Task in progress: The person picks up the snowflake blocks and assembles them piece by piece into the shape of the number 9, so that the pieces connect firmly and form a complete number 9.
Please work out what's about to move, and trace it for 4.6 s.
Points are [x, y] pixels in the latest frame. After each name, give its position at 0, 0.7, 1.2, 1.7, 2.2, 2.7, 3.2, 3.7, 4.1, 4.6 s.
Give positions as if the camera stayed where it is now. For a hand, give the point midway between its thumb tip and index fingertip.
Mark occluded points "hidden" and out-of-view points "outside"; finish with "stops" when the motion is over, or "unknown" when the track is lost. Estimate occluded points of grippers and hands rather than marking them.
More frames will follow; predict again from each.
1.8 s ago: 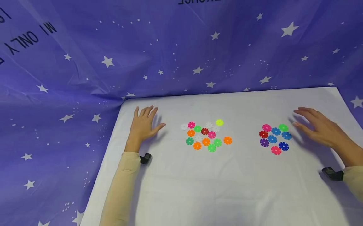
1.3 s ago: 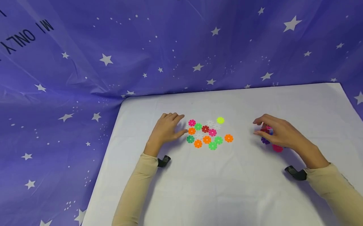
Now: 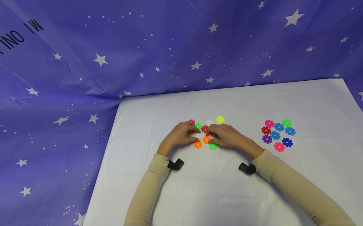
white snowflake block: [200, 135] [199, 135] [201, 133] [202, 132] [202, 133] [203, 134] [204, 131] [205, 132] [205, 131] [205, 128]
orange snowflake block: [206, 139] [211, 134] [210, 133] [210, 131] [210, 132] [211, 132] [211, 130] [212, 131] [211, 131] [215, 126]
left hand: [199, 138] [199, 138] [201, 136] [202, 134] [202, 135] [204, 137] [205, 132] [206, 133] [207, 132] [207, 129]
right hand: [207, 140] [212, 137] [211, 135] [211, 135] [211, 135] [212, 136] [212, 135] [213, 135] [213, 135] [214, 127]

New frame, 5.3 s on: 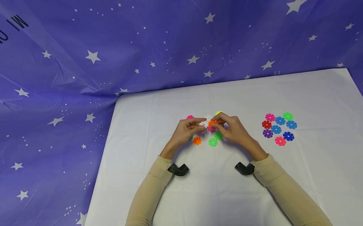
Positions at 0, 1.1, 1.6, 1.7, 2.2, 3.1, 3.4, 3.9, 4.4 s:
white snowflake block: [204, 124] [204, 125] [203, 125] [200, 123] [195, 124] stops
orange snowflake block: [213, 124] [211, 123] [209, 125] [207, 123] [204, 124] stops
light green snowflake block: [218, 136] [218, 136] [218, 136] [218, 136] [219, 136] [213, 125] stops
right hand: [212, 124] [211, 124] [211, 124] [214, 123] [217, 138] [211, 126] stops

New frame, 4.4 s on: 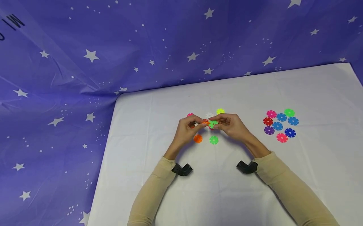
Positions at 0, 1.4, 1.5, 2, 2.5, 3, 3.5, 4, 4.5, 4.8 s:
white snowflake block: [196, 124] [193, 126] [193, 127] [195, 129] [194, 128] [194, 129] [195, 128] [194, 129] [189, 127] [189, 129]
orange snowflake block: [205, 124] [200, 125] [200, 126] [201, 128] [201, 127] [201, 127] [201, 126] [200, 126] [194, 124] [194, 127]
light green snowflake block: [213, 124] [206, 123] [206, 123] [208, 125] [207, 125] [207, 124] [207, 123] [205, 123] [199, 121] [200, 124]
orange snowflake block: hidden [228, 129] [226, 128] [217, 125] [216, 124] [214, 123] [213, 123] [212, 123] [206, 121] [207, 122]
right hand: [211, 124] [229, 130] [227, 129] [219, 126] [218, 125] [215, 125] [213, 126] [213, 123] [213, 141] [214, 143]

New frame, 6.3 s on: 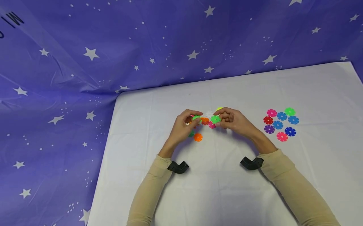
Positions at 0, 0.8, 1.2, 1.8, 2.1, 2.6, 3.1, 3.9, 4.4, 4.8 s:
white snowflake block: [188, 124] [190, 126] [191, 131] [191, 139] [191, 142] [193, 143] [193, 142] [193, 143] [193, 145] [195, 146]
orange snowflake block: [190, 121] hidden hidden hidden [192, 137] [193, 138] [193, 137] [193, 137] [194, 140] [196, 140]
light green snowflake block: [196, 117] [198, 121] [197, 123] [192, 123] [193, 127] [193, 128] [192, 127] [193, 128] [194, 128] [195, 130]
light green snowflake block: [216, 119] [214, 122] [213, 124] [206, 121] [204, 121] [205, 123] [204, 121] [204, 122] stops
left hand: [201, 118] [204, 122] [205, 124] [200, 123] [201, 122] [202, 124] [201, 122] [203, 124] [205, 125] [206, 125]
right hand: [215, 120] [214, 123] [211, 125] [214, 124] [213, 129] [215, 124] [212, 123] stops

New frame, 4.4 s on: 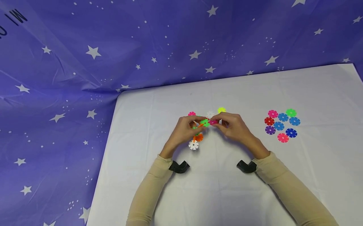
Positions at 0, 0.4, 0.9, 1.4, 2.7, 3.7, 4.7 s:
light green snowflake block: [195, 128] [196, 130] [194, 133] [194, 134] [193, 134] [195, 136] [191, 136]
light green snowflake block: [205, 123] [207, 123] [199, 119] [197, 121] [197, 122] [199, 123] [191, 122]
pink snowflake block: [213, 122] [214, 123] [205, 117] [204, 118] [205, 121] [207, 121] [197, 118]
white snowflake block: hidden hidden [218, 118] [218, 119] [214, 119] [213, 121] [203, 116]
left hand: [206, 125] [207, 125] [202, 120] [201, 121] [203, 124] [206, 125] [199, 117]
right hand: [212, 124] [212, 125] [221, 118] [219, 121] [214, 120] [211, 122] [220, 116]

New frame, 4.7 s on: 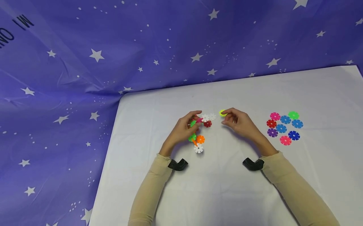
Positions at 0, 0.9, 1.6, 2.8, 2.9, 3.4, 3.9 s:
white snowflake block: [199, 148] [205, 152] [205, 153] [198, 155] stops
yellow snowflake block: [222, 113] [224, 113] [217, 116] [213, 121] [213, 121] [212, 122] [213, 118]
right hand: [222, 118] [222, 114] [216, 117] [210, 123] [210, 124] [209, 125] [211, 120]

